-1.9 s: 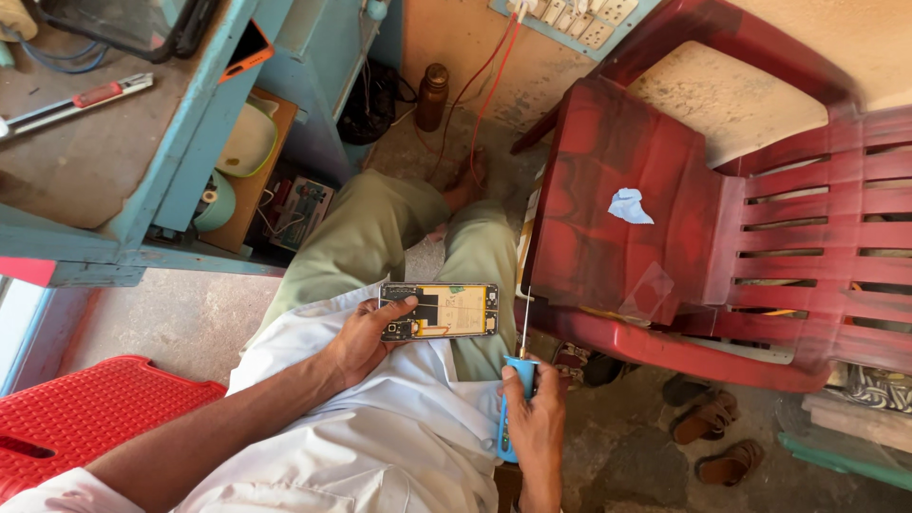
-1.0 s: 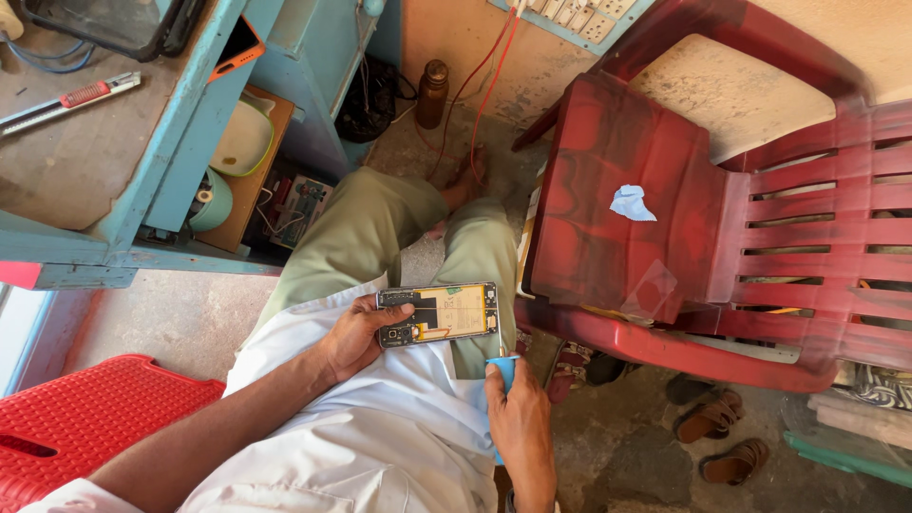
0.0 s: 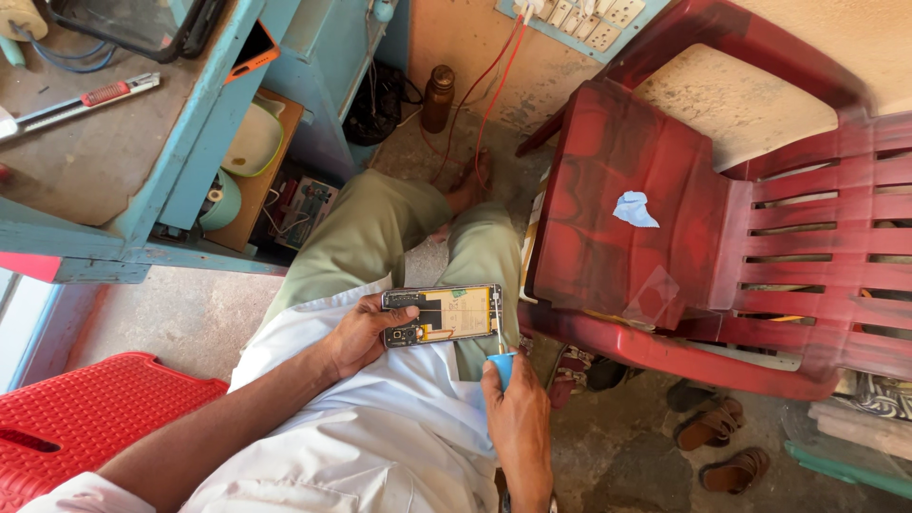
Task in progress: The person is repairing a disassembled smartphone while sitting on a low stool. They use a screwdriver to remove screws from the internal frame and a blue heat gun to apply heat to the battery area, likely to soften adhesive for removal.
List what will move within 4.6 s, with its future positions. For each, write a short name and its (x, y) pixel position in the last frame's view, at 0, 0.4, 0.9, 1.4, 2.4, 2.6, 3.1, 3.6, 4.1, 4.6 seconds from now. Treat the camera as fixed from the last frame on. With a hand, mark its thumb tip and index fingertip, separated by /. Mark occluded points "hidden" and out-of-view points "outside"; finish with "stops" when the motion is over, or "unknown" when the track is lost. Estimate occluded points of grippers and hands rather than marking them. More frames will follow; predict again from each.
blue rotary tool with metal shaft: (502, 388) (475, 387) (457, 387) (442, 386) (432, 382) (436, 382) (435, 380) (436, 380) (443, 380) (450, 382)
left hand: (412, 308)/(427, 306) (412, 308)/(429, 305) (414, 310)/(430, 303) (415, 335)/(434, 308) (418, 336)/(431, 323) (413, 334)/(429, 317) (413, 334)/(429, 315) (413, 333)/(428, 316) (412, 334)/(428, 317) (403, 339)/(425, 309)
right hand: (491, 364)/(506, 359) (461, 371)/(484, 350) (443, 374)/(467, 352) (427, 379)/(452, 352) (415, 379)/(436, 345) (420, 379)/(440, 342) (419, 377)/(437, 338) (418, 378)/(437, 340) (425, 375)/(444, 339) (429, 381)/(449, 344)

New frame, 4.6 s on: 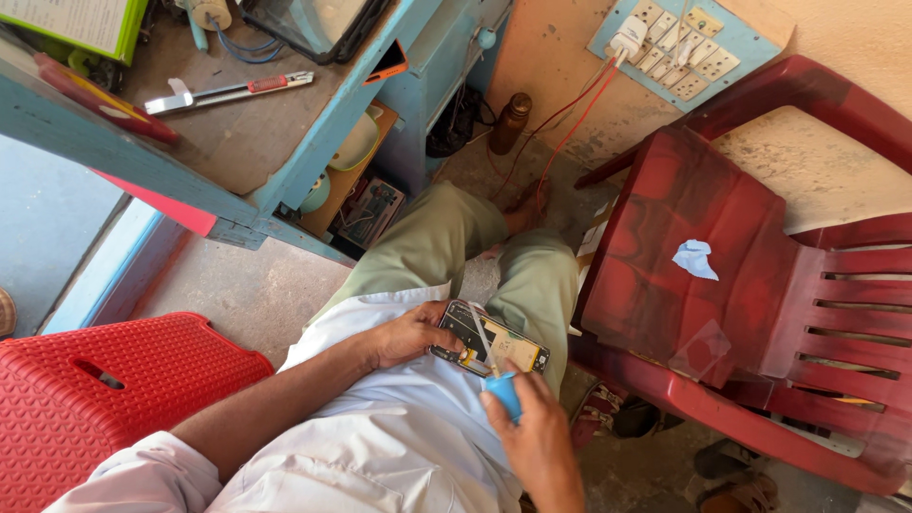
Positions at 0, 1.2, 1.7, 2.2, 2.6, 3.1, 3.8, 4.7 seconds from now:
disassembled smartphone: (490, 343) (490, 345) (467, 357) (463, 361) (467, 361) (464, 362) (456, 364) (466, 362)
left hand: (460, 349)/(483, 322) (458, 351)/(482, 320) (442, 365)/(468, 336) (461, 302)/(479, 292) (446, 276)/(448, 266) (420, 327)/(414, 324) (428, 326)/(427, 322) (401, 295)/(395, 296)
right hand: (485, 393)/(506, 360) (482, 398)/(508, 368) (494, 370)/(513, 346) (485, 378)/(508, 350) stops

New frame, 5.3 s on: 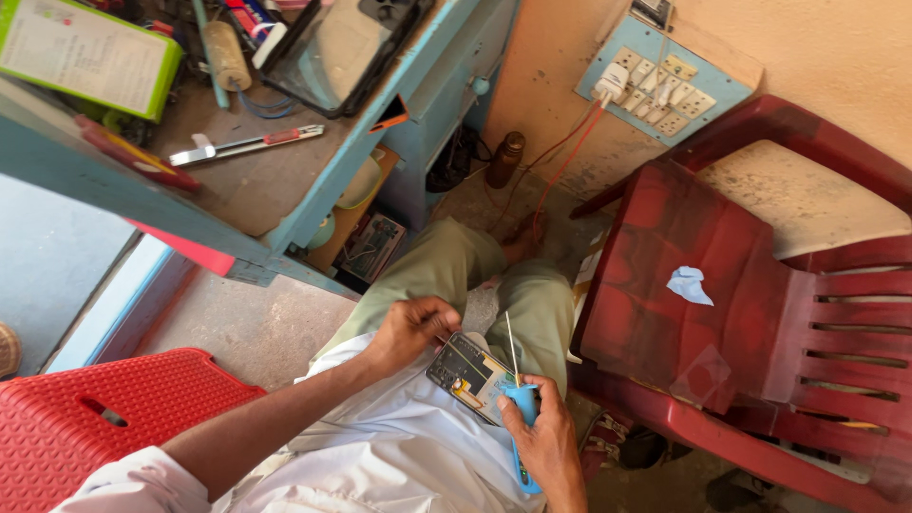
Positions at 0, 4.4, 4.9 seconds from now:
disassembled smartphone: (479, 380) (706, 302) (706, 302)
blue rotary tool with metal shaft: (523, 416) hidden (582, 418)
lavender phone back cover: hidden outside (645, 141)
left hand: (455, 317)/(457, 322) outside (631, 198)/(644, 177)

